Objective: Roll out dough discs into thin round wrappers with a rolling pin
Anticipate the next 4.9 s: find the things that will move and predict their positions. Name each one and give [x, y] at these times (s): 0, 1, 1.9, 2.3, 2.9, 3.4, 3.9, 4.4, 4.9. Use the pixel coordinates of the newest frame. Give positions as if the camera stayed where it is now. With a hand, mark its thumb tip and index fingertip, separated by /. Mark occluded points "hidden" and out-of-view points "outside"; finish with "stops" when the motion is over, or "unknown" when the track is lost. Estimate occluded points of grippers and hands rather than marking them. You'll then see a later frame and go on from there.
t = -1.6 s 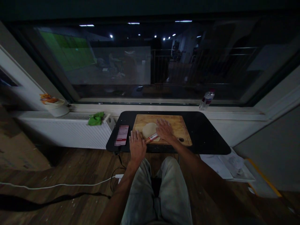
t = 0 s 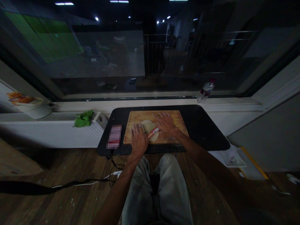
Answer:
wooden rolling pin with red and white label: [152, 133] [154, 131] [154, 130] [154, 132] [152, 130] [144, 132] [145, 133] [149, 134] [155, 134]
left hand: [144, 134]/[141, 123] [150, 141]/[146, 128] [162, 139]/[155, 125] [134, 127]/[131, 121] [152, 120]/[152, 110] [148, 119]/[151, 111] [148, 123]/[151, 112] [153, 122]/[153, 111] [157, 119]/[156, 107]
right hand: [156, 122]/[153, 115] [150, 118]/[146, 112] [143, 115]/[143, 107] [148, 123]/[149, 114] [152, 143]/[153, 131] [139, 147]/[142, 134] [142, 147]/[144, 134] [148, 146]/[150, 138] [154, 146]/[159, 137]

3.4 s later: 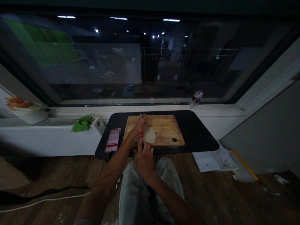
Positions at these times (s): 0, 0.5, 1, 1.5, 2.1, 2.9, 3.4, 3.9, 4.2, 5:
wooden rolling pin with red and white label: [142, 136] [142, 137] [146, 138] [151, 137] [145, 138] [157, 126] [157, 125] [148, 128] [148, 130] [149, 132]
left hand: [145, 124]/[148, 116] [145, 127]/[148, 116] [149, 127]/[150, 116] [153, 124]/[153, 112] [143, 126]/[146, 117] [140, 137]/[141, 130] [139, 137]/[139, 130] [135, 121]/[135, 122] [137, 126]/[140, 120] [141, 126]/[140, 120]
right hand: [137, 150]/[140, 138] [139, 150]/[142, 138] [145, 149]/[148, 141] [151, 148]/[155, 140] [154, 128]/[145, 124] [167, 129]/[164, 124] [167, 128]/[164, 124] [159, 131]/[156, 127] [157, 127]/[155, 128] [158, 128]/[158, 122]

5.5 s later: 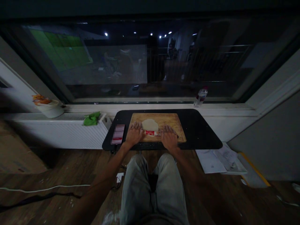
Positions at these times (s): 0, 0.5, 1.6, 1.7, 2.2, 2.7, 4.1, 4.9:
wooden rolling pin with red and white label: [150, 133] [151, 135] [150, 129] [150, 128] [151, 125] [150, 128] [145, 118] [143, 118]
left hand: [141, 130]/[142, 124] [141, 132]/[141, 126] [142, 121]/[141, 117] [142, 120]/[142, 116] [142, 114]/[142, 113] [143, 117]/[143, 114] [140, 123]/[140, 121] [139, 122]/[137, 122]
right hand: [162, 130]/[163, 126] [162, 134]/[163, 127] [159, 121]/[159, 117] [158, 119]/[159, 116] [158, 114]/[159, 114] [158, 123]/[159, 118] [154, 133]/[152, 134] [151, 135]/[150, 132]

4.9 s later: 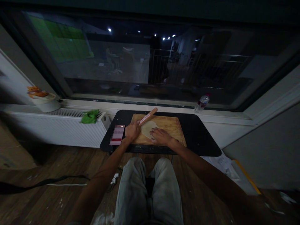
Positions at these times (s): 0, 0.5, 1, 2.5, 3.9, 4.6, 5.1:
wooden rolling pin with red and white label: [144, 119] [144, 119] [144, 118] [144, 119] [150, 131] [150, 133] [150, 134]
left hand: [139, 123]/[137, 123] [139, 122]/[138, 123] [139, 122]/[139, 123] [139, 122]/[138, 123] [141, 125]/[141, 123] [143, 126]/[144, 120] [141, 129]/[140, 123]
right hand: [151, 138]/[150, 135] [152, 137]/[149, 135] [151, 136]/[150, 136] [149, 135]/[147, 135] [159, 128]/[156, 123] [159, 132]/[158, 126] [159, 131]/[156, 126]

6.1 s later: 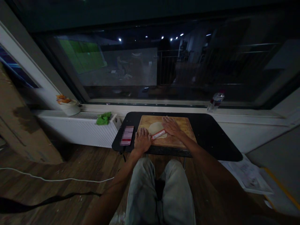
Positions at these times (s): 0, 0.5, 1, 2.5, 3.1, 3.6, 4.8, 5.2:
wooden rolling pin with red and white label: [157, 135] [154, 132] [153, 132] [151, 135] [152, 134] [156, 135] [160, 136] [158, 132]
left hand: [149, 135]/[148, 129] [145, 128]/[142, 121] [144, 123]/[144, 117] [141, 131]/[138, 125] [145, 131]/[140, 125] [151, 136]/[147, 129] [153, 131]/[154, 125] [152, 119]/[151, 118]
right hand: [163, 124]/[162, 118] [157, 118]/[157, 112] [161, 125]/[163, 118] [156, 123]/[158, 116] [151, 119]/[151, 113] [159, 125]/[157, 118] [169, 132]/[171, 126] [167, 124]/[170, 120]

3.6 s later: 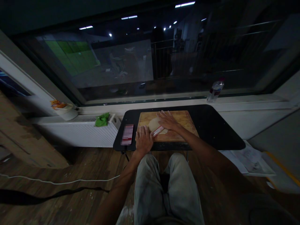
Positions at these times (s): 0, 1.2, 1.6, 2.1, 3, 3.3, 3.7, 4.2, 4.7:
left hand: [151, 133]/[147, 126] [153, 128]/[154, 122] [151, 116]/[150, 114] [150, 116]/[149, 115] [149, 125]/[149, 119] [149, 124]/[149, 119] [150, 119]/[148, 119] [149, 120]/[146, 118] [151, 124]/[149, 119]
right hand: [159, 121]/[156, 114] [170, 127]/[171, 121] [167, 119]/[170, 115] [167, 120]/[168, 115] [165, 130]/[170, 124] [165, 127]/[168, 122] [163, 120]/[166, 116] [160, 118]/[162, 112] [167, 124]/[167, 122]

